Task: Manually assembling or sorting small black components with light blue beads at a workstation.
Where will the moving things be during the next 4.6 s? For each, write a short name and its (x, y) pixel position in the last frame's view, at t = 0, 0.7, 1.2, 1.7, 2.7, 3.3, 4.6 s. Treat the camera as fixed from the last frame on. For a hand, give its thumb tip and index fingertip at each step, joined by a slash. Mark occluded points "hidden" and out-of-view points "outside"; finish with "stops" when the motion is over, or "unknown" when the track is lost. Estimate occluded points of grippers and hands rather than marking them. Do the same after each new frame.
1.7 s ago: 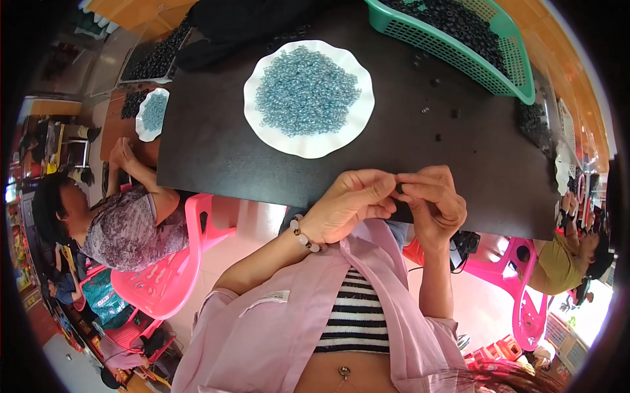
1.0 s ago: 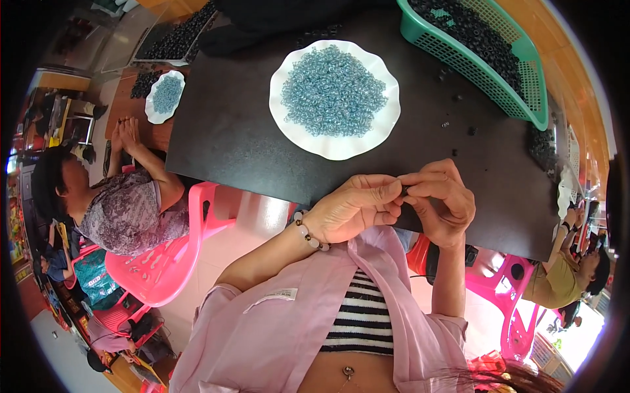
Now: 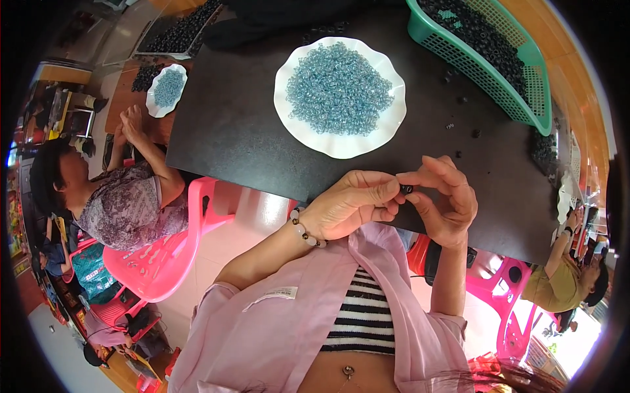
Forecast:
small black plastic cap: (406, 189) (398, 179) (396, 173) (394, 171) (391, 177) (395, 173) (403, 164)
light blue translucent bead: hidden hidden (389, 93) (394, 89) (392, 177) (396, 174) hidden
left hand: (390, 181)/(402, 190) (385, 177)/(396, 181) (383, 169)/(394, 177) (381, 168)/(394, 175) (383, 174)/(394, 180) (385, 170)/(397, 175) (390, 161)/(400, 167)
right hand: (409, 194)/(426, 157) (419, 119)/(416, 102) (400, 102)/(400, 95) (403, 99)/(404, 93) (501, 136)/(499, 131) (470, 165)/(472, 156) (461, 155)/(459, 144)

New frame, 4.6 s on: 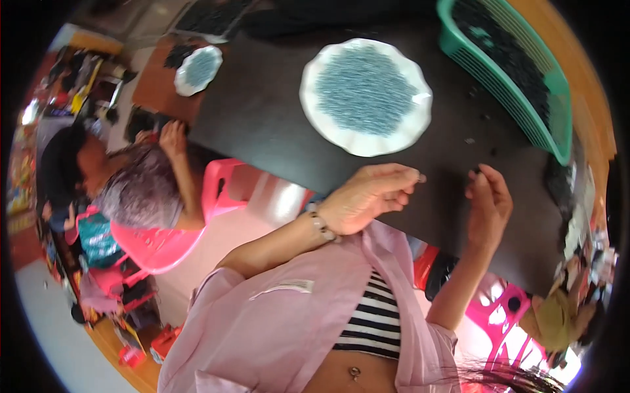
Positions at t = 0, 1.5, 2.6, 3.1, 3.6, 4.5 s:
small black plastic cap: (421, 178) (426, 190) (426, 266) (455, 206) hidden hidden
small black plastic insert: (476, 171) (433, 194) (432, 270) (458, 209) hidden hidden
left hand: (410, 173)/(418, 180) (426, 192)/(428, 187) (417, 269)/(423, 261) (432, 195)/(440, 209) (419, 192)/(431, 200) (416, 202)/(431, 201)
right hand: (479, 177)/(480, 165) (434, 202)/(442, 193) (420, 276)/(424, 249) (458, 218)/(452, 194) (591, 192)/(594, 189) (481, 155)/(481, 141)

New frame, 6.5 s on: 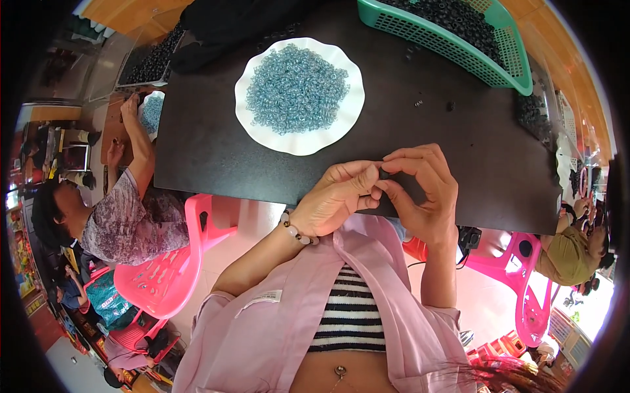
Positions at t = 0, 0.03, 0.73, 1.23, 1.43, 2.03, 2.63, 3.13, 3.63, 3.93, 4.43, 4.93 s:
small black plastic cap: (381, 173) (381, 173) (380, 170) (385, 172) (381, 174) (376, 180) (367, 162) (372, 161) (376, 169) (375, 172) (370, 162) (372, 162)
light blue translucent bead: (418, 103) (418, 103) (418, 103) (418, 103) (418, 103) (418, 103) (413, 117) (407, 133) (380, 170) (377, 167) (372, 162) (374, 163)
left hand: (368, 169)/(385, 170) (369, 169)/(385, 171) (366, 167)/(383, 170) (364, 165)/(381, 170) (365, 165)/(379, 168) (361, 176)/(377, 178) (357, 159)/(372, 165) (363, 156)/(377, 162) (366, 165)/(380, 168) (370, 173)/(381, 175) (359, 159)/(376, 164) (362, 158)/(379, 163)
right hand: (390, 182)/(394, 167) (390, 182)/(394, 167) (385, 181)/(386, 161) (384, 182)/(393, 162) (385, 181)/(391, 165) (384, 190)/(389, 175) (418, 105)/(425, 99) (413, 134)/(413, 131) (385, 178)/(389, 167) (384, 177)/(390, 162) (457, 112)/(464, 112) (458, 111)/(458, 108)

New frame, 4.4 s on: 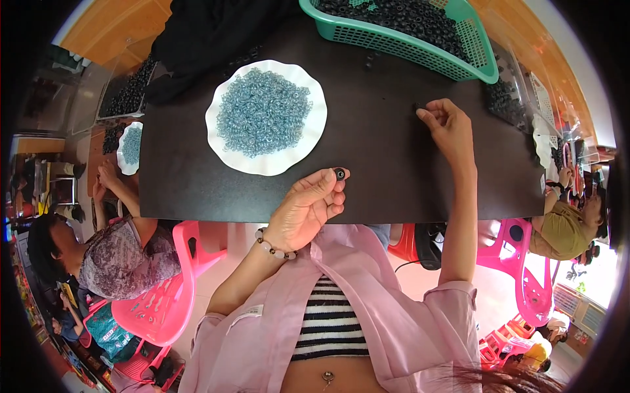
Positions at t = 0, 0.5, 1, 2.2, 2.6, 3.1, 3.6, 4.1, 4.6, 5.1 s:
small black plastic cap: (340, 174) (341, 173) (347, 175) (355, 181) (361, 200) (367, 221) (370, 185) (431, 133) hidden hidden
small black plastic insert: (414, 108) (415, 105) (398, 163) (357, 182) (358, 202) (362, 223) (371, 186) (437, 133) hidden hidden
small black plastic cap: hidden hidden hidden hidden hidden hidden hidden (373, 63) (373, 63) (375, 88)
left hand: (328, 173)/(345, 175) (329, 172)/(348, 174) (335, 172)/(351, 176) (344, 180)/(356, 183) (356, 199)/(364, 198) (358, 225)/(365, 208) (362, 189)/(370, 192) (360, 169)/(373, 164) (357, 183)/(369, 172) (356, 186)/(370, 170)
right hand: (423, 112)/(431, 110) (424, 110)/(424, 107) (407, 162)/(399, 153) (367, 183)/(367, 174) (372, 206)/(349, 185) (370, 230)/(355, 209) (373, 196)/(359, 176) (432, 140)/(429, 128) (531, 88)/(536, 87) (371, 71)/(368, 57)

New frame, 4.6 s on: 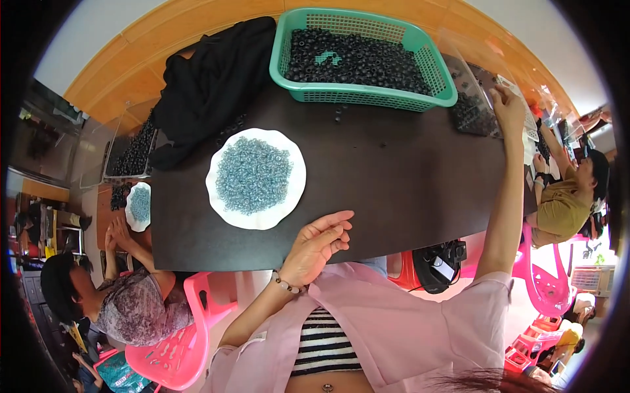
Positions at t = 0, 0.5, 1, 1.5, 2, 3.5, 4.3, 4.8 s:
small black plastic cap: (337, 119) (340, 143) (344, 171) (348, 202) (339, 215) (324, 224) (301, 228) (301, 226)
left hand: (338, 226)/(348, 215) (338, 230)/(349, 214) (337, 223)/(351, 217) (336, 210)/(344, 201) (334, 217)/(339, 205) (315, 219)/(330, 222) (298, 222)/(316, 228) (298, 222)/(316, 228)
right hand: (491, 93)/(495, 89) (338, 124)/(334, 112) (348, 139)/(348, 132) (355, 206)/(357, 198) (344, 221)/(350, 207) (346, 218)/(340, 205) (305, 157)/(297, 153) (300, 156)/(296, 153)

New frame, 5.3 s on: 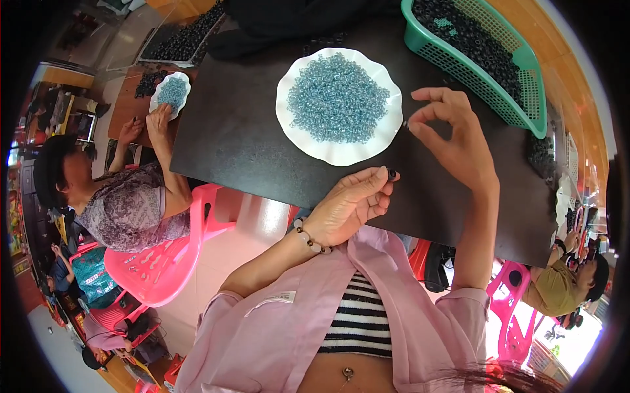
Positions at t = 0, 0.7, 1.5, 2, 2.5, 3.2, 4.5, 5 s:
small black plastic cap: (392, 174) (407, 191) (400, 184) (403, 181) (419, 185) (436, 197) (427, 199) (416, 209)
light blue translucent bead: (405, 124) (410, 190) (401, 185) (404, 183) (420, 186) hidden hidden hidden
small black plastic insert: hidden hidden hidden (481, 146) (465, 173) (445, 202) (431, 200) (437, 217)
left hand: (380, 169)/(394, 180) (403, 191)/(409, 190) (393, 181)/(400, 188) (396, 178)/(403, 186) (414, 181)/(419, 189) (429, 191)/(432, 201) (422, 195)/(427, 198) (410, 207)/(412, 202)
right hand: (421, 130)/(422, 126) (421, 195)/(424, 187) (469, 135)/(477, 133) (487, 144)/(482, 139) (470, 173)/(467, 166) (446, 209)/(451, 201) (430, 209)/(439, 202) (421, 227)/(420, 200)

